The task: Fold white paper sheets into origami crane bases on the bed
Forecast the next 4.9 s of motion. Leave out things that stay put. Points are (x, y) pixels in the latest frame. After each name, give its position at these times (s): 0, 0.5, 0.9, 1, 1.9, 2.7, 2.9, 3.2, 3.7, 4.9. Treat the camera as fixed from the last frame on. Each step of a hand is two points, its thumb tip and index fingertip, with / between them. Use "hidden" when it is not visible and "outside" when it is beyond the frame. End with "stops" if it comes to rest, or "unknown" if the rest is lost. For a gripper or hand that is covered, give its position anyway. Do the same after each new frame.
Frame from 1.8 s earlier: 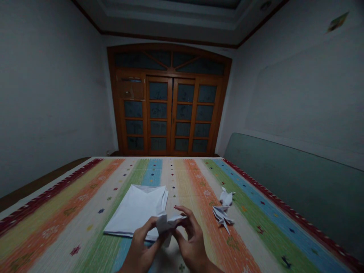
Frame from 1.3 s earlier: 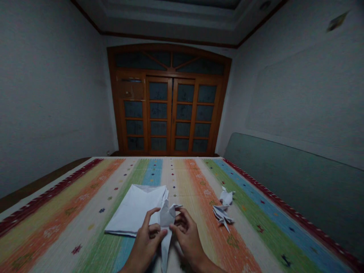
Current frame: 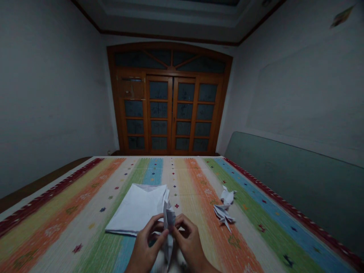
white origami paper: (169, 227) (166, 227) (166, 229) (167, 229) (167, 236) (166, 238) (165, 238) (165, 239) (168, 236) (169, 233)
left hand: (168, 228)/(167, 217) (168, 226)/(164, 227) (166, 224)/(160, 217) (167, 225)/(160, 217) (166, 229)/(167, 234) (168, 229)/(164, 230) (167, 229)/(164, 229) (167, 228)/(161, 233) (163, 227)/(160, 228) (164, 235)/(163, 221)
right hand: (168, 226)/(171, 232) (166, 232)/(167, 229) (168, 228)/(169, 230) (170, 226)/(170, 231) (169, 233)/(168, 226) (174, 233)/(174, 222) (174, 236)/(174, 224) (172, 234)/(174, 222) (174, 224)/(175, 227) (176, 230)/(176, 234)

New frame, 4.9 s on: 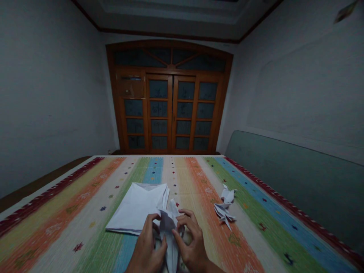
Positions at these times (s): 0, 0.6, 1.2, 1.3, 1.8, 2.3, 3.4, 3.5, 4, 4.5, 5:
white origami paper: (169, 231) (172, 217) (172, 218) (172, 221) (169, 215) (184, 205) (173, 214) (172, 213) (170, 216) (166, 219) (165, 217)
left hand: (164, 234)/(163, 219) (160, 213)/(161, 214) (157, 209)/(157, 214) (156, 209)/(158, 213) (155, 205)/(152, 217) (167, 239)/(174, 215) (162, 217)/(164, 221) (160, 216)/(161, 218) (164, 225)/(160, 216) (152, 203)/(151, 210) (151, 200)/(148, 209)
right hand: (176, 229)/(177, 232) (184, 201)/(185, 206) (182, 207)/(183, 200) (181, 217)/(179, 200) (192, 212)/(181, 197) (186, 208)/(182, 194) (176, 225)/(173, 199) (176, 223)/(176, 197) (174, 230)/(174, 201) (175, 222)/(174, 203) (176, 220)/(175, 201)

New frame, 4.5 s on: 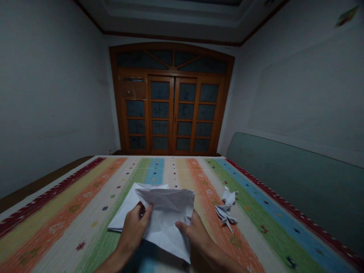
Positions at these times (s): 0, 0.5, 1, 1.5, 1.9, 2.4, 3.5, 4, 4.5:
white origami paper: hidden hidden hidden (132, 206) (133, 211) (137, 209) (148, 210) stops
left hand: (153, 204)/(153, 210) (152, 201)/(149, 210) (141, 189)/(138, 197) (126, 189)/(127, 190) (133, 198)/(135, 201) (145, 207)/(148, 200) (147, 211)/(149, 197) (143, 205)/(145, 205) (141, 207)/(137, 216)
right hand: (176, 223)/(175, 204) (178, 221)/(177, 202) (175, 209)/(175, 192) (163, 203)/(162, 194) (164, 216)/(157, 208) (155, 215)/(150, 207) (170, 215)/(171, 200) (188, 219)/(182, 213) (217, 208)/(212, 202)

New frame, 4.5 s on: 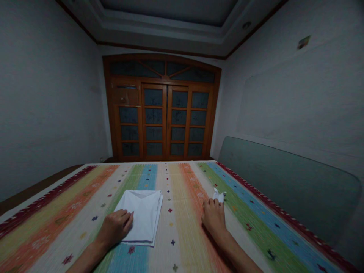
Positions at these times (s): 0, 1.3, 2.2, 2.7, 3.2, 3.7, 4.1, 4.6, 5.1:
white origami paper crane: (213, 212) (169, 234) (164, 233) (165, 230) (163, 226) stops
left hand: (133, 215)/(129, 225) (162, 237)/(165, 227) (155, 249)/(165, 228) (164, 239)/(166, 229) (159, 237)/(161, 225) (165, 237)/(165, 236) (166, 239)/(166, 229) (163, 236)/(165, 229) (164, 230)/(163, 227)
right hand: (208, 210)/(204, 205) (177, 232)/(168, 226) (180, 237)/(171, 239) (174, 248)/(166, 245) (175, 239)/(166, 236) (170, 246)/(163, 237) (171, 243)/(165, 236) (169, 243)/(165, 238) (169, 237)/(168, 238)

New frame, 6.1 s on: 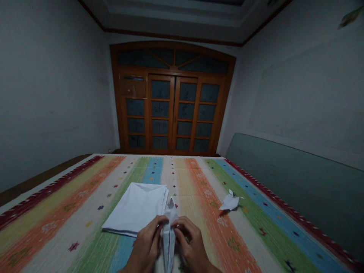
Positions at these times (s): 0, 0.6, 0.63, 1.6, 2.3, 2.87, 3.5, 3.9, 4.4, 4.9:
white origami paper crane: (169, 233) (169, 238) (169, 238) (167, 239) (169, 237) (171, 233) (174, 229) (173, 232) (170, 239) (173, 244)
left hand: (163, 226)/(169, 225) (167, 229)/(164, 228) (167, 229)/(164, 228) (165, 224)/(163, 227) (165, 235)/(164, 235) (165, 232)/(168, 228) (162, 235)/(169, 224) (159, 244)/(166, 231) (155, 247)/(162, 245) (165, 252)/(170, 245)
right hand: (174, 229)/(170, 231) (174, 233)/(176, 232) (175, 233)/(175, 232) (172, 232)/(175, 230) (176, 230)/(176, 232) (173, 233)/(179, 212) (175, 233)/(178, 219) (178, 233)/(180, 233) (179, 238)/(176, 229) (177, 242)/(174, 228)

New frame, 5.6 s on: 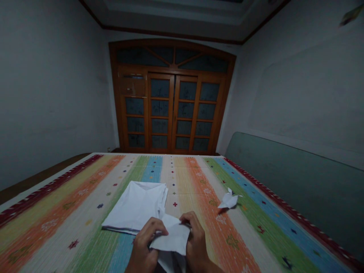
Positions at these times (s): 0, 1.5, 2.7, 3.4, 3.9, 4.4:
white origami paper crane: (171, 237) (171, 220) (167, 241) (169, 240) (167, 237) (168, 243)
left hand: (155, 252)/(166, 240) (157, 225)/(161, 222) (158, 241)/(169, 234) (158, 233)/(165, 238) (152, 242)/(160, 240) (151, 249)/(162, 244)
right hand: (183, 232)/(180, 227) (184, 227)/(178, 227) (176, 245)/(168, 233) (183, 244)/(169, 234) (183, 246)/(169, 235) (181, 248)/(168, 246)

